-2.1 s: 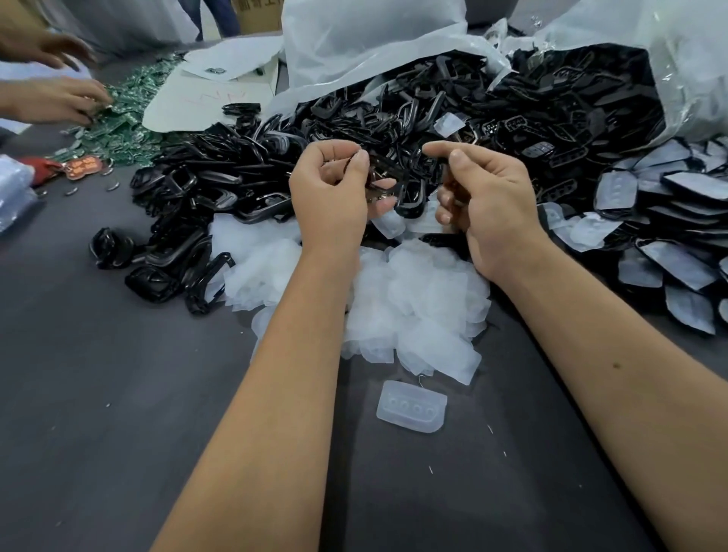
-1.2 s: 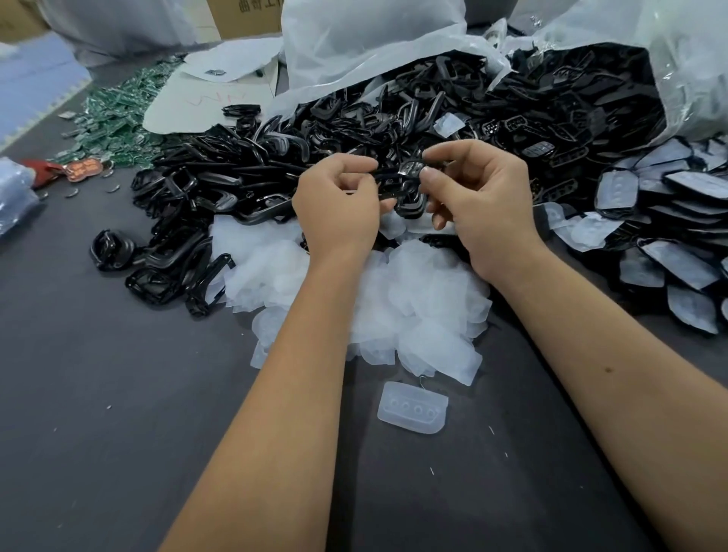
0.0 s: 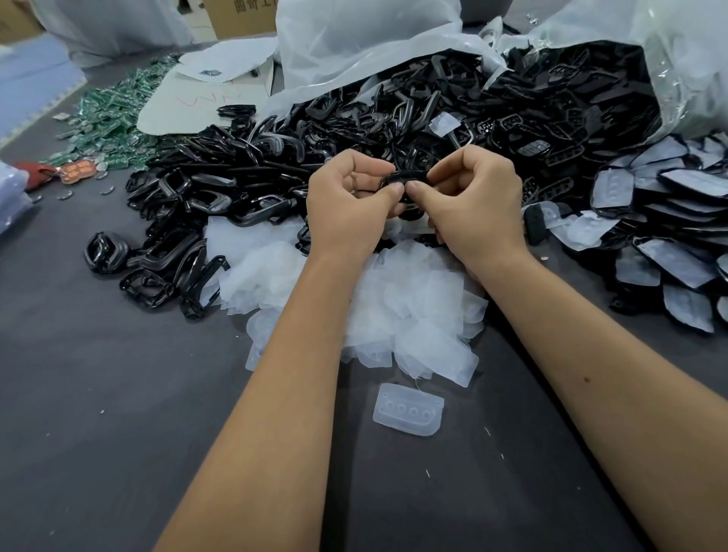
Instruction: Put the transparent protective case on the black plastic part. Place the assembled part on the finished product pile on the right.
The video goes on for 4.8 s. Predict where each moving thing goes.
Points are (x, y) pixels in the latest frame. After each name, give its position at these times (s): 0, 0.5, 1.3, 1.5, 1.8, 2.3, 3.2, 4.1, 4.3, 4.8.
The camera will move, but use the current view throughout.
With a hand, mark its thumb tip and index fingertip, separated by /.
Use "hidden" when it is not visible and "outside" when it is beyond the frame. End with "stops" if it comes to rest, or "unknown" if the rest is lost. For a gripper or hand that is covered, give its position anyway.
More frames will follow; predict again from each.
black plastic key fob shell: (400, 186) (404, 174) (370, 168) (340, 156) (342, 158) (377, 168) (377, 175) (382, 173) (382, 174) (388, 176)
translucent silicone case: hidden hidden (381, 219) (381, 219) (393, 220) (419, 173) (414, 188) (431, 157) (426, 157) (438, 141)
black plastic button insert: (404, 186) (405, 174) (376, 168) (345, 154) (348, 156) (382, 168) (380, 175) (385, 173) (386, 174) (392, 176)
left hand: (394, 194)/(387, 180) (392, 174)/(393, 178) (364, 181)/(362, 162) (336, 167)/(329, 155) (338, 168)/(331, 155) (364, 182)/(369, 157) (365, 188)/(373, 163) (372, 184)/(376, 166) (372, 187)/(376, 165) (378, 185)/(380, 164)
right hand: (407, 184)/(430, 182) (414, 172)/(425, 195) (403, 181)/(433, 204) (370, 230)/(390, 216) (388, 213)/(393, 214) (417, 176)/(413, 164) (410, 167)/(404, 175) (432, 155)/(438, 156) (422, 163)/(423, 152) (450, 147)/(447, 138)

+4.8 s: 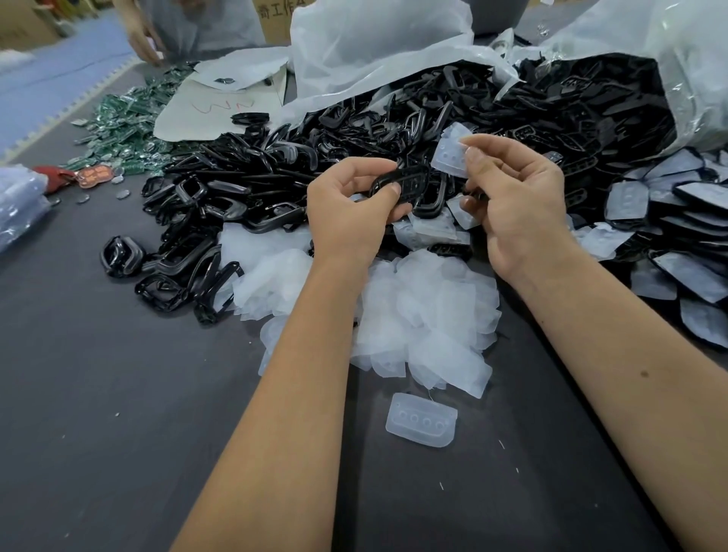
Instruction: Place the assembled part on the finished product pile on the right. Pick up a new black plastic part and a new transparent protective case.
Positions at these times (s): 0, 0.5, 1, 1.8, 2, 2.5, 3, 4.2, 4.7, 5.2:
black plastic key fob shell: (402, 186) (410, 186) (418, 185) (416, 189) (415, 189) (417, 192) (416, 192) (419, 189) (415, 195) (414, 198)
translucent silicone case: (453, 151) (426, 176) (420, 187) (419, 186) (419, 188) (420, 192) (418, 193) (420, 190) (418, 197) (419, 199)
left hand: (391, 193)/(394, 173) (416, 207)/(410, 168) (408, 197)/(414, 170) (410, 194)/(414, 175) (410, 193)/(413, 173) (411, 191)/(413, 179) (406, 192)/(410, 184) (411, 189)/(411, 179) (406, 194)/(409, 183) (409, 199)/(413, 184)
right hand: (464, 157)/(461, 149) (441, 165)/(448, 172) (430, 174)/(449, 184) (435, 170)/(451, 184) (433, 173)/(447, 186) (428, 170)/(445, 184) (424, 172)/(445, 187) (424, 178)/(439, 190) (430, 182)/(431, 190) (434, 180)/(430, 194)

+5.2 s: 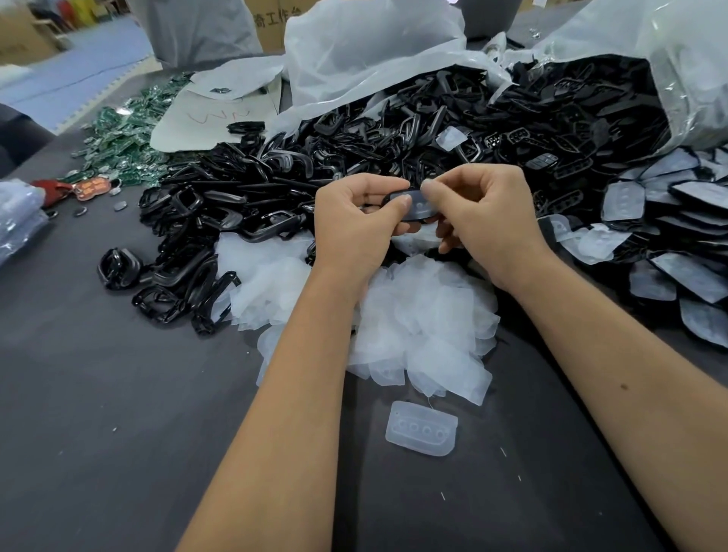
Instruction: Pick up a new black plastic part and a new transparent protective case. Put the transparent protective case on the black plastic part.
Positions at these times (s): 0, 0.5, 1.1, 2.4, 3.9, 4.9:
black plastic key fob shell: (409, 204) (405, 207) (379, 190) (399, 173) hidden hidden
translucent silicone case: (414, 205) (406, 209) (381, 186) hidden hidden hidden
left hand: (404, 204)/(408, 190) (396, 205)/(399, 191) (358, 174)/(384, 190) (386, 181)/(393, 179) (528, 169)/(539, 170) (430, 216)/(427, 200)
right hand: (429, 185)/(425, 200) (416, 195)/(414, 189) (403, 188)/(399, 195) (420, 192)/(422, 180) (646, 144)/(559, 146) (498, 211)/(466, 217)

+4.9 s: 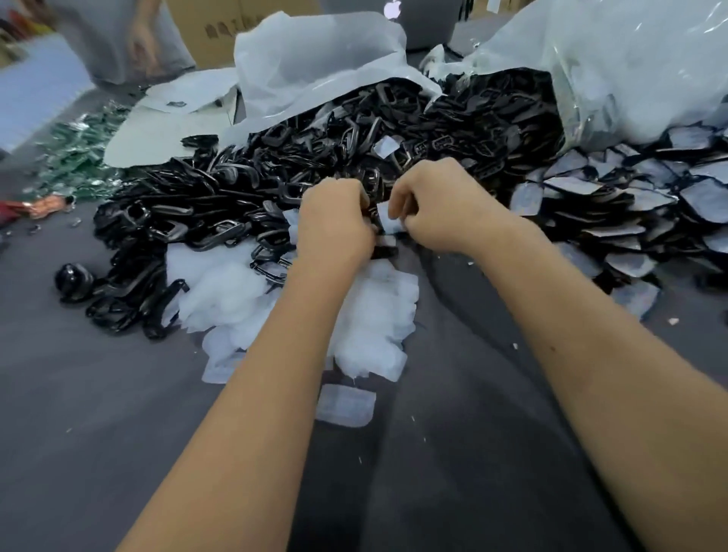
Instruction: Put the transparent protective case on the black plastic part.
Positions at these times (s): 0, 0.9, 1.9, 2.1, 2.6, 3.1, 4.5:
black plastic key fob shell: hidden (312, 199) (327, 199) (332, 201) (328, 215) (332, 214) (277, 162)
black plastic button insert: hidden (351, 195) (356, 189) (349, 194) (333, 215) (335, 214) (278, 161)
left hand: (366, 220)/(363, 205) (296, 199)/(310, 202) (304, 205)/(324, 191) (309, 212)/(319, 192) (308, 208)/(325, 192) (313, 206)/(327, 191) (279, 185)/(267, 171)
right hand: (420, 213)/(394, 219) (355, 206)/(361, 210) (354, 198)/(352, 187) (352, 194)/(358, 195) (343, 212)/(345, 209) (343, 204)/(366, 202) (340, 210)/(352, 211)

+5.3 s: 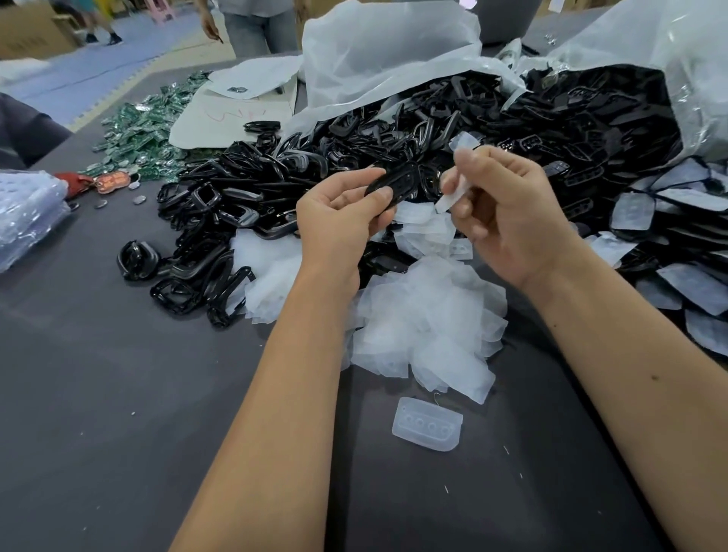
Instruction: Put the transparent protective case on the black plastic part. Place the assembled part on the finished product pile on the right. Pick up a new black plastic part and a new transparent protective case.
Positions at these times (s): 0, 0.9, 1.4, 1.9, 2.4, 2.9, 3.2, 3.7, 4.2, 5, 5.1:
black plastic key fob shell: (395, 184) (407, 188) (416, 193) (422, 193) (424, 190) (418, 194) (421, 195) stops
translucent silicone case: (453, 195) (434, 180) (421, 195) (427, 195) (428, 191) (421, 192) (424, 188) (425, 194) (423, 198) stops
left hand: (388, 198)/(383, 180) (394, 204)/(395, 184) (395, 213)/(415, 177) (398, 205)/(422, 181) (398, 200)/(421, 179) (410, 202)/(412, 184) (410, 201)/(407, 188) (414, 201)/(417, 184) (410, 200)/(415, 184) (409, 196)/(414, 184) (415, 196)/(414, 184)
right hand: (450, 163)/(468, 187) (445, 177)/(431, 167) (429, 179)/(442, 188) (436, 168)/(450, 182) (437, 164)/(453, 180) (430, 179)/(443, 185) (436, 175)/(440, 180) (435, 180)/(449, 185) (432, 185)/(446, 191) (430, 185)/(443, 200) (429, 187)/(446, 200)

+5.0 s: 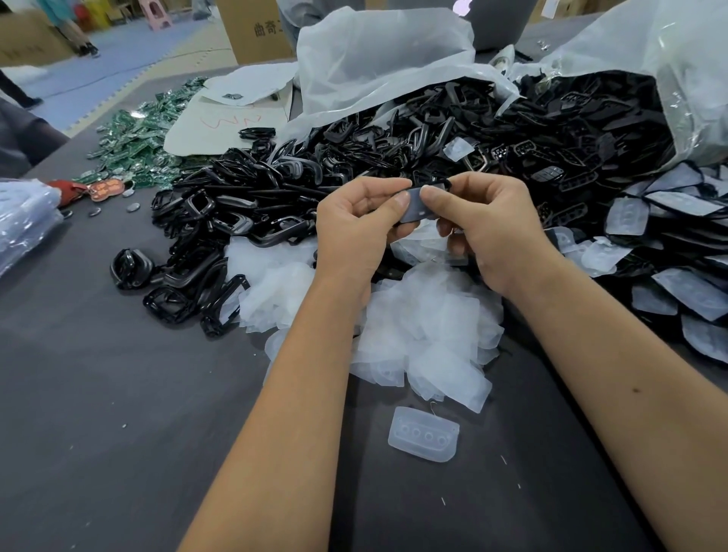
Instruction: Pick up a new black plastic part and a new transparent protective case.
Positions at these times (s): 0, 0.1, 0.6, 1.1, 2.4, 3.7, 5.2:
black plastic key fob shell: (416, 200) (419, 201) (409, 201) (414, 203) (409, 212) (392, 206) (397, 179)
translucent silicone case: (415, 205) (418, 207) (410, 201) (417, 203) (413, 211) (395, 205) hidden
left hand: (401, 202)/(407, 191) (407, 203)/(407, 191) (406, 212)/(397, 195) (403, 209)/(401, 200) (402, 215)/(399, 203) (377, 211)/(382, 199) (381, 183)/(391, 180)
right hand: (422, 192)/(435, 206) (422, 193)/(439, 207) (420, 189)/(431, 197) (421, 196)/(433, 202) (447, 182)/(439, 218) (418, 221)/(414, 184) (428, 203)/(425, 179)

